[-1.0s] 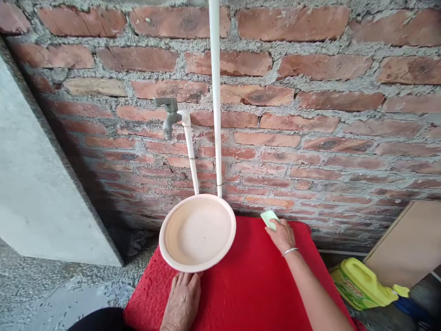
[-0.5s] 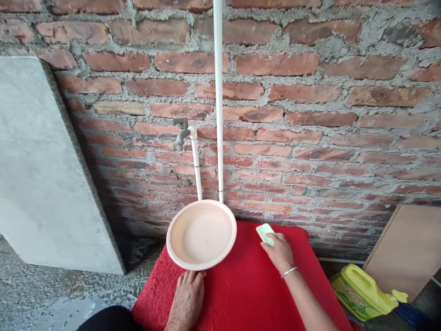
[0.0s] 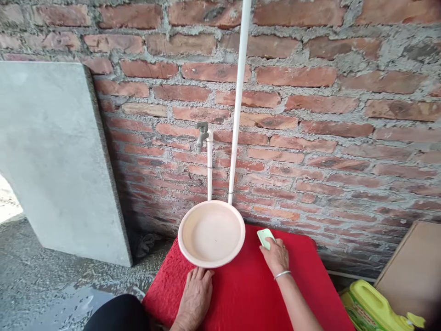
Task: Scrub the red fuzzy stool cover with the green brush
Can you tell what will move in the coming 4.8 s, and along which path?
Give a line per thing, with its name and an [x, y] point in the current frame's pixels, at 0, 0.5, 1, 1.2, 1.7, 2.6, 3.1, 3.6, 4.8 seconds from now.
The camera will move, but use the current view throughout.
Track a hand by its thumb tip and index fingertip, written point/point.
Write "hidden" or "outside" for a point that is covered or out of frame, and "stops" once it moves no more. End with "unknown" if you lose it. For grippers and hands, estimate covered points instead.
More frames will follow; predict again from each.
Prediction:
light green scrub brush: [266, 239] [268, 239] [284, 251] [252, 247] [308, 261] [327, 284] [248, 274] [346, 304] [320, 304]
right hand: [262, 246]/[264, 239] [265, 248]/[266, 240] [282, 257]/[283, 253] [251, 257]/[251, 250] [303, 264]/[305, 262] [321, 287]/[319, 280] [251, 289]/[248, 277] [336, 305]/[338, 302] [315, 312]/[316, 303]

